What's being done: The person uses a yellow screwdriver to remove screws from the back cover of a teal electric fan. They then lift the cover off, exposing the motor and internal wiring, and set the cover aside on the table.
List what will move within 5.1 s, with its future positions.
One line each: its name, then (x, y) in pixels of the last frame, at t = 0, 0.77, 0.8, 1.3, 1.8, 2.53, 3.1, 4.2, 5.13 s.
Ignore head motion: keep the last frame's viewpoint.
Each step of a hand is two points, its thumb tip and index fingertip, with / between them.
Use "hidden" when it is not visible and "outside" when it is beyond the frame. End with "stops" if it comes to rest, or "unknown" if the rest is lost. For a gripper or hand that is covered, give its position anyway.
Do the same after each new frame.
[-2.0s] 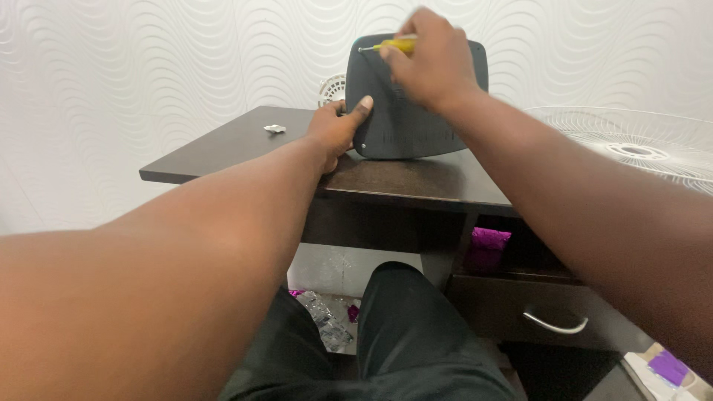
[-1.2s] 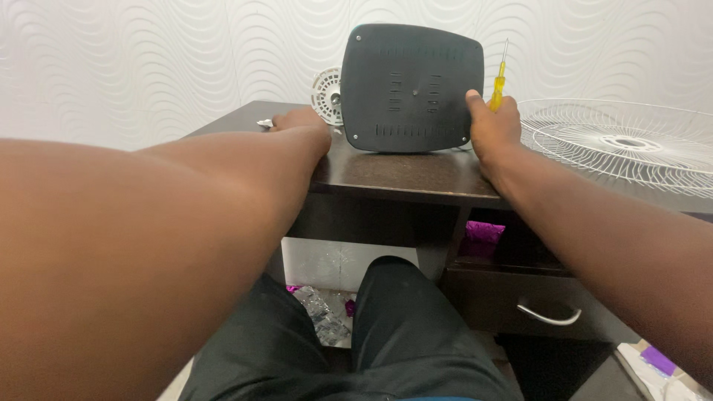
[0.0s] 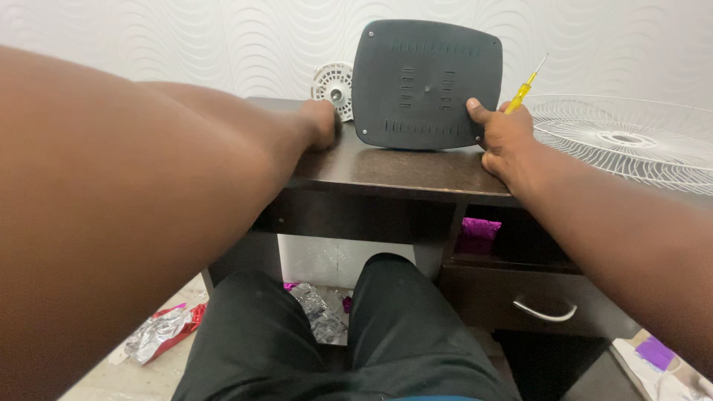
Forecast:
yellow screwdriver: (524, 90) (514, 86) (514, 86) (505, 83) (507, 83) (504, 82) (494, 79) stops
teal fan base with dark cover: (427, 86) (419, 87) (419, 88) (413, 86) stops
left hand: (330, 134)/(335, 132) (299, 122)/(284, 125) (303, 124)/(285, 127) (303, 130)/(280, 121) (301, 129)/(291, 130) (290, 106)/(289, 108) (406, 51)/(406, 32) (472, 42)/(489, 6) (474, 45)/(469, 19)
right hand: (472, 104)/(491, 104) (464, 106)/(489, 103) (464, 106)/(489, 103) (456, 108)/(484, 103) (459, 108)/(486, 102) (457, 108)/(483, 102) (449, 108)/(476, 101) stops

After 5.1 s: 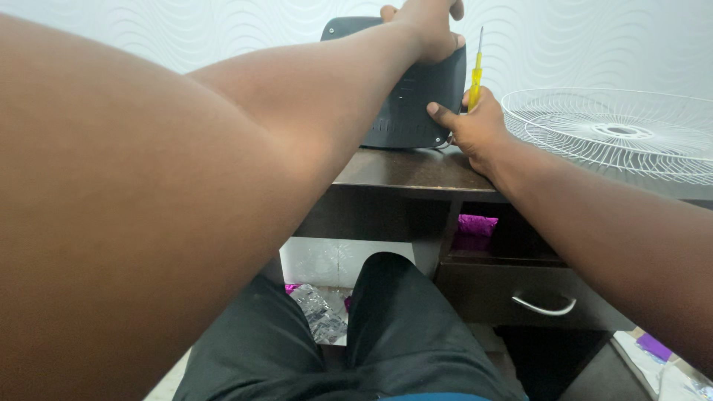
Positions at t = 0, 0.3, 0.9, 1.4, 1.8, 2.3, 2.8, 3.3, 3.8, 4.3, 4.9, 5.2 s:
yellow screwdriver: (476, 76) (476, 76) (474, 78) (473, 78) (470, 78) (470, 79) (470, 79) (475, 75) (468, 94) (505, 55) (492, 37) (485, 33)
left hand: (458, 41)/(453, 14) (454, 42)/(452, 15) (456, 46)/(450, 23) (453, 45)/(445, 22) (451, 48)/(443, 22) (448, 47)/(442, 29) (449, 46)/(437, 23) (447, 45)/(441, 33) (441, 52)/(443, 25) (440, 57)/(443, 16) (443, 58)/(448, 13) (444, 58)/(449, 13)
right hand: (431, 105)/(461, 98) (430, 108)/(460, 100) (431, 108)/(457, 101) (432, 110)/(460, 102) (430, 111)/(458, 103) (430, 111)/(455, 106) (432, 109)/(456, 109) (470, 79)/(469, 104) (465, 99)/(473, 93) (498, 57)/(506, 54) (489, 43)/(496, 31) (481, 40)/(487, 27)

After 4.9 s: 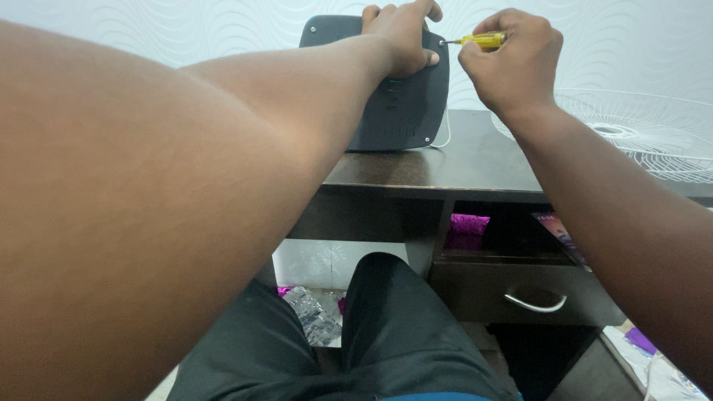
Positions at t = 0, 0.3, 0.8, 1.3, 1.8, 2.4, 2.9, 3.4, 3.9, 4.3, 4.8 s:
yellow screwdriver: (479, 40) (471, 36) (462, 41) (461, 38) (468, 20) (463, 23) (467, 30) (472, 26) (465, 30) (466, 32) (465, 26)
right hand: (476, 45)/(483, 34) (468, 43)/(474, 30) (462, 47)/(461, 34) (462, 44)/(462, 29) (449, 7)/(474, 1) (457, 16)/(493, 18) (455, 34)/(480, 22) (464, 33)/(476, 25) (466, 41)/(471, 22) (452, 35)/(472, 28) (449, 21)/(478, 25)

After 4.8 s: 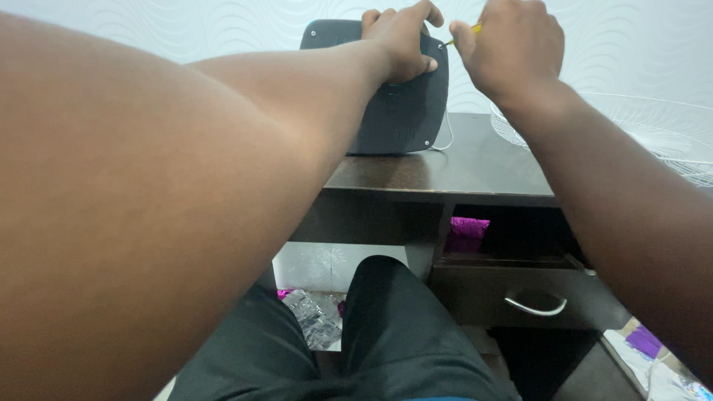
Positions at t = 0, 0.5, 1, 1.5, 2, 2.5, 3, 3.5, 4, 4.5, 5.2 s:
yellow screwdriver: (471, 31) (471, 27) (469, 28) (468, 25) (473, 31) (469, 23) (469, 31) (470, 30) (475, 35) (471, 93) (437, 92)
left hand: (431, 68)/(435, 23) (432, 67)/(437, 22) (430, 68)/(436, 24) (431, 70)/(437, 26) (432, 70)/(439, 27) (431, 68)/(437, 26) (434, 69)/(439, 27) (431, 70)/(439, 26) (432, 70)/(441, 27) (430, 70)/(436, 25) outside
right hand: (455, 27)/(484, 31) (458, 21)/(487, 21) (466, 22)/(490, 24) (456, 32)/(482, 18) (459, 25)/(482, 41) (450, 25)/(468, 17) (456, 42)/(473, 34) (456, 37)/(473, 30) (456, 34)/(483, 30) (479, 85)/(476, 113) (450, 88)/(452, 133)

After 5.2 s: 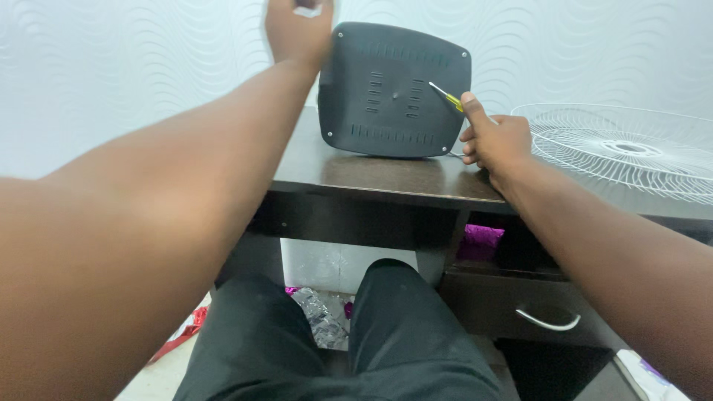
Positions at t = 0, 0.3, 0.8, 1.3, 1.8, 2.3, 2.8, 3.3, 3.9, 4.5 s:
yellow screwdriver: (452, 99) (449, 98) (443, 99) (476, 108) (466, 117) (479, 108) (501, 101) (505, 103) (500, 106) (466, 95)
teal fan base with dark cover: (394, 94) (394, 94) (394, 94) (394, 92) (398, 94) (420, 95) (439, 97) (448, 94) stops
left hand: outside (287, 104)/(277, 106) (298, 84)/(301, 107) (345, 126)/(320, 99) (347, 137)/(318, 94) (358, 140)/(337, 90) (369, 143)/(356, 93) (356, 132)/(344, 103) (344, 97)/(328, 126) (344, 96)/(319, 114)
right hand: (466, 96)/(466, 140) (461, 99)/(464, 141) (452, 106)/(460, 135) (461, 121)/(470, 105) (443, 132)/(474, 95) (463, 129)/(488, 95) (485, 111)/(505, 95) (486, 115)/(519, 99) (487, 123)/(514, 99) (459, 98)/(494, 97)

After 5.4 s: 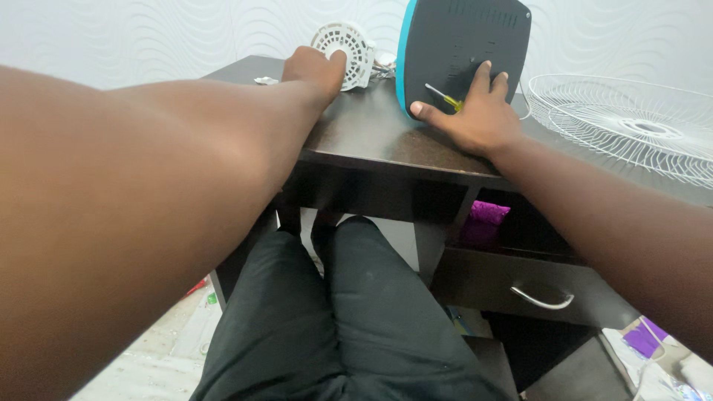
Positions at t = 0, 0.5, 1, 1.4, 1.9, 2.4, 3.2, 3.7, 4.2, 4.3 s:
yellow screwdriver: (449, 100) (443, 100) (438, 81) (455, 80) (471, 74) (519, 70) (402, 93) (371, 83) (352, 70) (327, 50)
teal fan base with dark cover: (465, 58) (461, 61) (462, 64) (478, 62) (485, 61) (506, 59) (500, 64) stops
white fan motor: (343, 55) (341, 59) (340, 60) (321, 56) (310, 51) (297, 46) (314, 51) (314, 52) (321, 51) (321, 51)
left hand: (336, 55)/(324, 70) (334, 52)/(319, 74) (332, 60)/(328, 83) (310, 55)/(306, 71) (299, 52)/(297, 59) (289, 49)/(289, 55) (306, 54)/(295, 63) (287, 33)/(285, 47) (311, 15)/(314, 33) (270, 15)/(278, 31)
right hand: (416, 112)/(494, 65) (414, 112)/(486, 48) (405, 94)/(491, 34) (433, 108)/(496, 51) (446, 95)/(492, 61) (486, 94)/(532, 74) (402, 108)/(412, 95) (360, 92)/(371, 82) (370, 83)/(381, 58) (371, 84)/(384, 64)

